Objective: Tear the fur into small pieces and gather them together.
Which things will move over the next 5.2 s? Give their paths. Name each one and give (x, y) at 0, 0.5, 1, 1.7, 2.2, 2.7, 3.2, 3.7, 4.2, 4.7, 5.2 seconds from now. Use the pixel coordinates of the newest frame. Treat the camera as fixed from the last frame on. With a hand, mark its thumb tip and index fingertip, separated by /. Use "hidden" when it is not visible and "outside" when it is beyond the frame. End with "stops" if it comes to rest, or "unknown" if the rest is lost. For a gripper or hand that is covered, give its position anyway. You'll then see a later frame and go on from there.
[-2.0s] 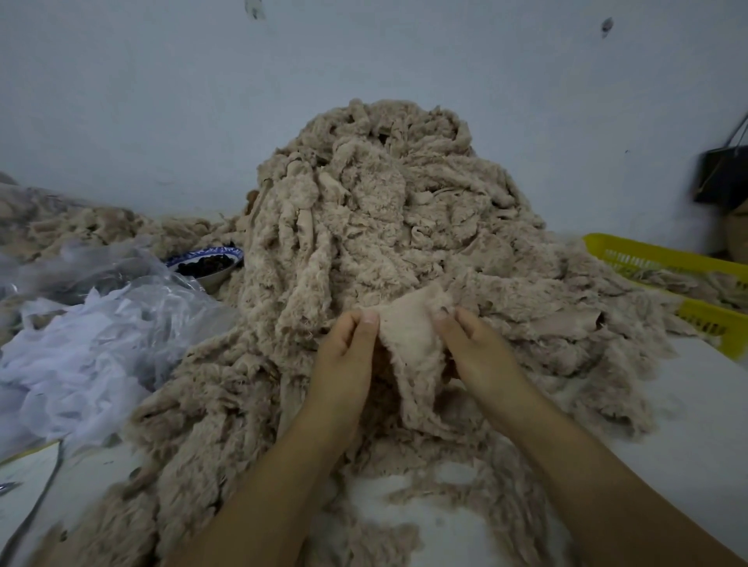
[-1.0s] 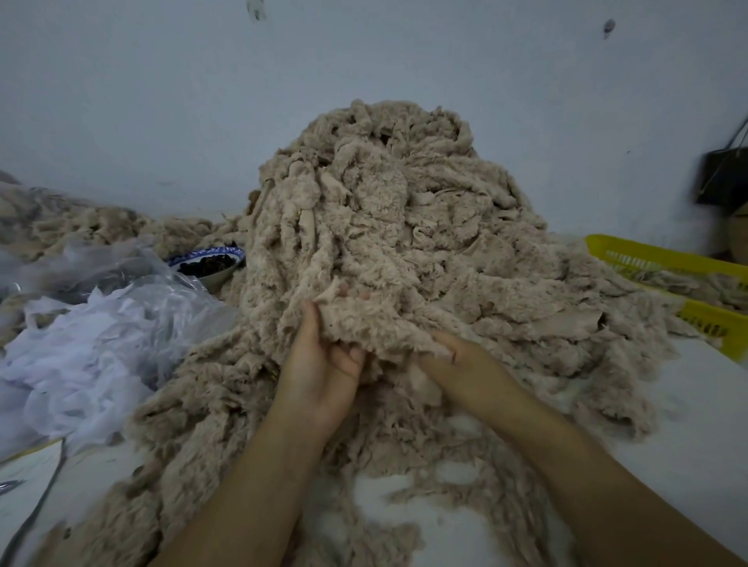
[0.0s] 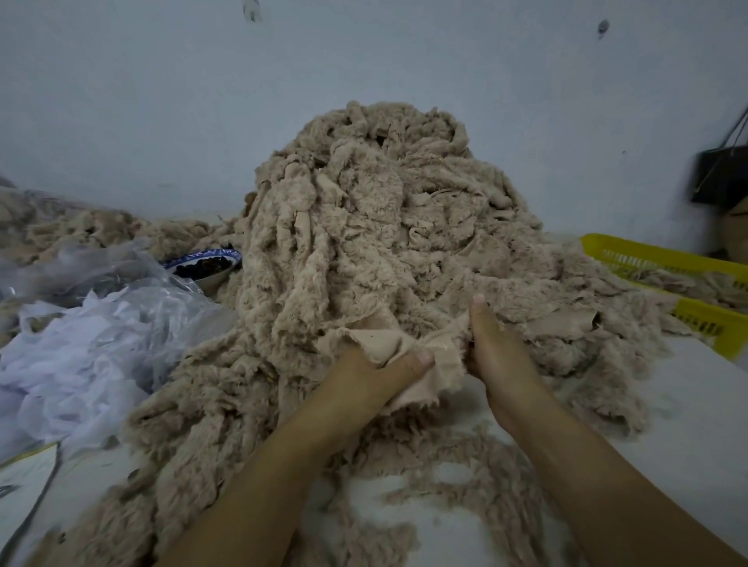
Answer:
beige fur piece: (418, 357) (416, 375) (399, 365) hidden hidden hidden hidden hidden hidden hidden hidden
beige fur piece: hidden hidden hidden (381, 351) (416, 352) (412, 332) (391, 343) (407, 360) (384, 347) (398, 346) (421, 340)
left hand: (428, 346)/(424, 371) (423, 371)/(422, 373) (405, 349)/(427, 346) (370, 340)/(369, 344) (396, 342)/(380, 365) (354, 306)/(339, 344) (401, 338)/(392, 354) (379, 344)/(361, 347) (339, 321)/(327, 321) (357, 321)/(362, 289) (370, 317)/(370, 340)
right hand: (475, 288)/(443, 340) (453, 292)/(457, 350) (417, 319)/(387, 321) (464, 312)/(443, 328) (410, 328)/(395, 345) (470, 296)/(460, 324) (395, 358)/(383, 333) (440, 313)/(422, 339) (471, 294)/(471, 337) (438, 335)/(439, 348) (458, 300)/(430, 313)

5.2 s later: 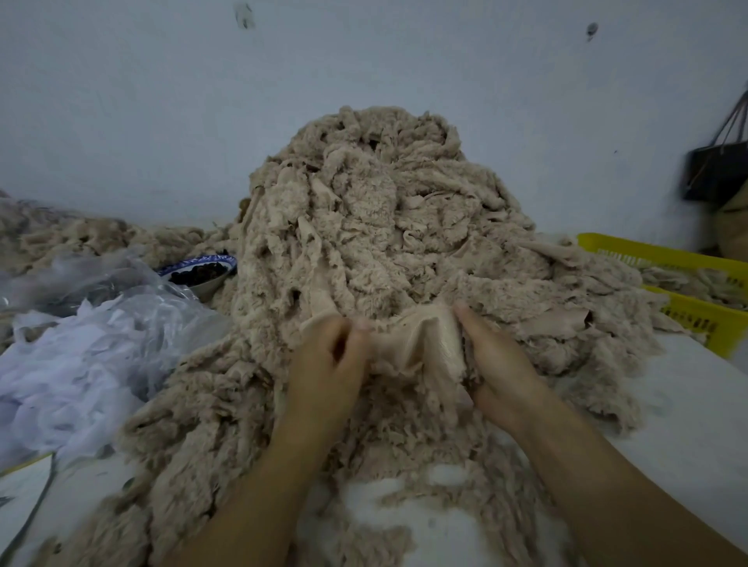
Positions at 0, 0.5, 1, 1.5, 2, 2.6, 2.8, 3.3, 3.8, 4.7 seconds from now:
beige fur piece: (415, 345) (398, 369) (401, 377) (367, 354) (345, 350) (421, 397) (422, 396) (389, 387) (419, 378) (441, 359)
left hand: (363, 323)/(364, 345) (411, 341)/(419, 338) (391, 328)/(422, 340) (336, 311)/(382, 322) (316, 311)/(356, 313) (446, 388)/(446, 407) (400, 327)/(417, 355) (295, 319)/(306, 314) (343, 339)/(344, 338) (280, 301)/(328, 307)
right hand: (452, 303)/(424, 317) (406, 323)/(389, 347) (434, 310)/(434, 352) (376, 343)/(389, 375) (418, 326)/(427, 356) (400, 334)/(399, 368) (405, 330)/(408, 368) (388, 382)/(431, 412) (419, 328)/(415, 321) (450, 304)/(437, 316)

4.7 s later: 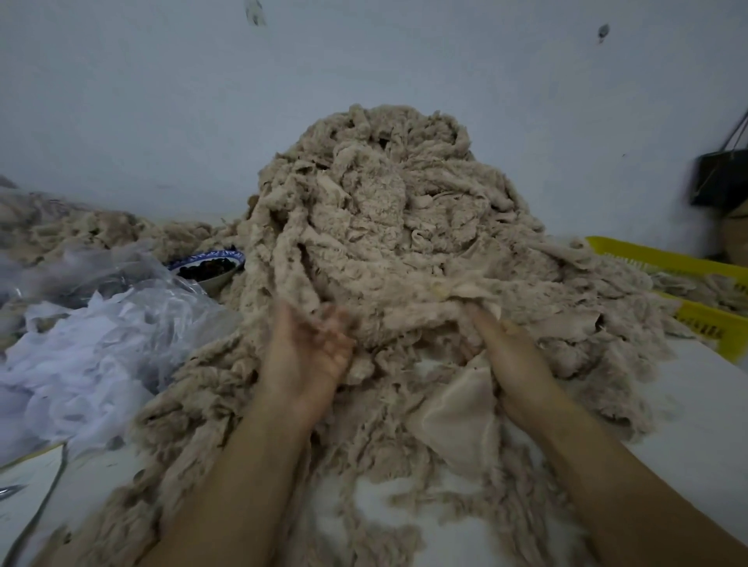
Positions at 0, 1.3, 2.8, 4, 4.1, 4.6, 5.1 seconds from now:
beige fur piece: (450, 357) (442, 368) (531, 281) hidden hidden hidden hidden
beige fur strip: hidden hidden hidden hidden hidden (394, 325) (410, 326)
left hand: (291, 296)/(338, 303) (393, 311)/(421, 345) (468, 295)/(472, 289) (482, 311)/(493, 295) (478, 312)/(484, 301) (381, 321)/(382, 312) (396, 328)/(388, 331)
right hand: (461, 302)/(447, 315) (444, 309)/(422, 318) (555, 268)/(561, 261) (498, 295)/(486, 299) (491, 301)/(479, 305) (398, 334)/(398, 339) (424, 326)/(407, 322)

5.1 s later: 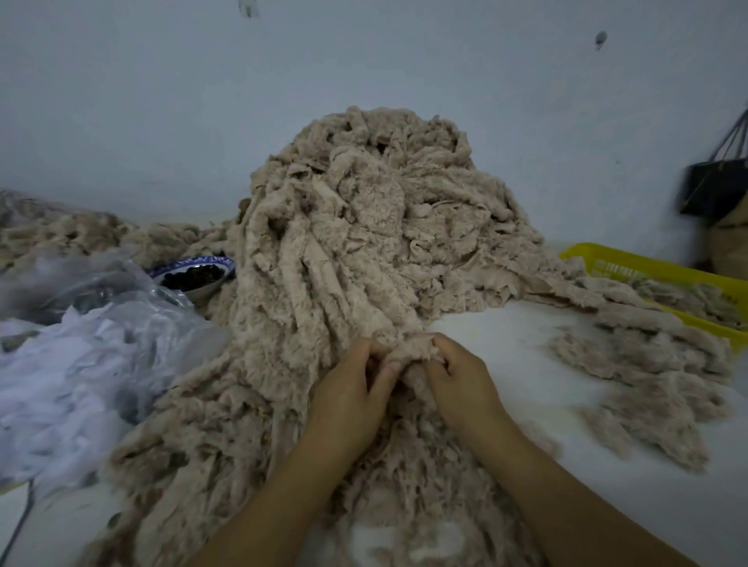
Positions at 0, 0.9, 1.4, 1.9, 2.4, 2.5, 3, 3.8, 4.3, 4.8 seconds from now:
beige fur strip: (411, 351) (465, 425) (356, 364) (359, 361) (389, 380) (375, 376) (415, 343) (444, 347) (410, 355) (549, 259)
left hand: (397, 355)/(388, 356) (449, 414)/(444, 419) (342, 316)/(367, 326) (312, 335)/(331, 316) (350, 321)/(384, 338) (332, 317)/(375, 326) (312, 331)/(328, 341) (362, 361)/(377, 359) (349, 324)/(383, 327) (358, 330)/(368, 314)
right hand: (425, 350)/(407, 346) (411, 352)/(397, 370) (336, 413)/(389, 423) (400, 359)/(433, 388) (403, 348)/(406, 369) (357, 393)/(377, 386) (450, 308)/(424, 317) (527, 303)/(504, 294) (439, 305)/(430, 315) (506, 295)/(468, 298)

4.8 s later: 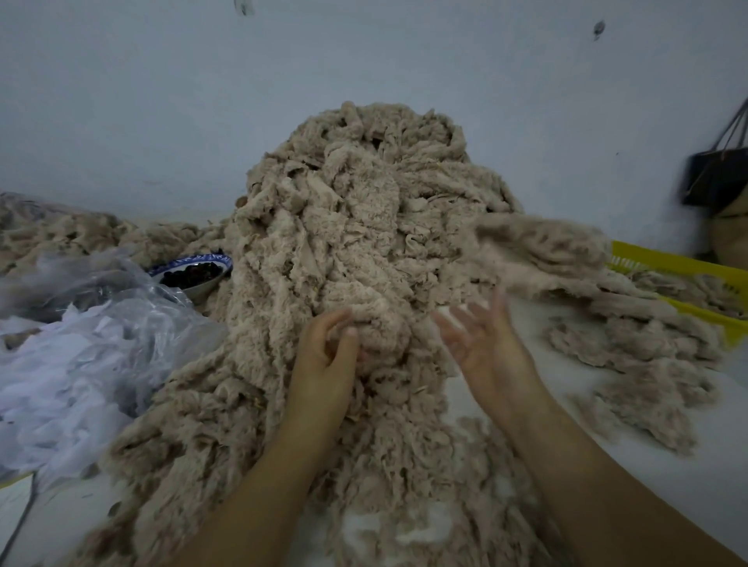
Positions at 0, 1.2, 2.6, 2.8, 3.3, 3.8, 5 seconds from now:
beige fur strip: (538, 248) (556, 300) stops
wide beige fur piece: (368, 321) (388, 326) (378, 376) (385, 369) (388, 338) (377, 332) (383, 344)
left hand: (351, 321)/(360, 306) (373, 327)/(390, 325) (358, 321)/(393, 332) (363, 319)/(378, 326) (331, 342)/(341, 331) (272, 334)/(264, 330) (404, 323)/(408, 333)
right hand: (496, 284)/(460, 289) (407, 336)/(424, 338) (387, 340)/(410, 371) (411, 325)/(432, 358) (470, 296)/(450, 302) (491, 295)/(472, 303) (402, 312)/(390, 331)

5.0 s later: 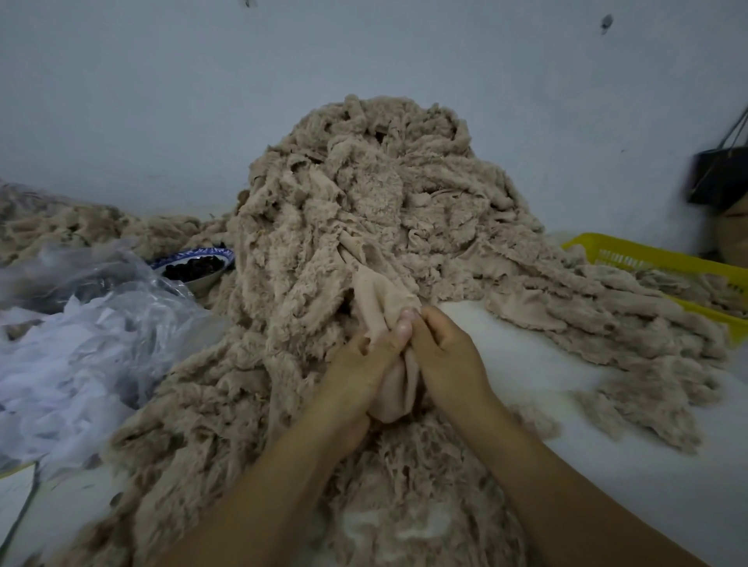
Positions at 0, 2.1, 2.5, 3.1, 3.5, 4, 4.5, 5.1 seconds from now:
wide beige fur piece: (386, 339) hidden (361, 359) (388, 353) (373, 357) (342, 332) (403, 359) (341, 337)

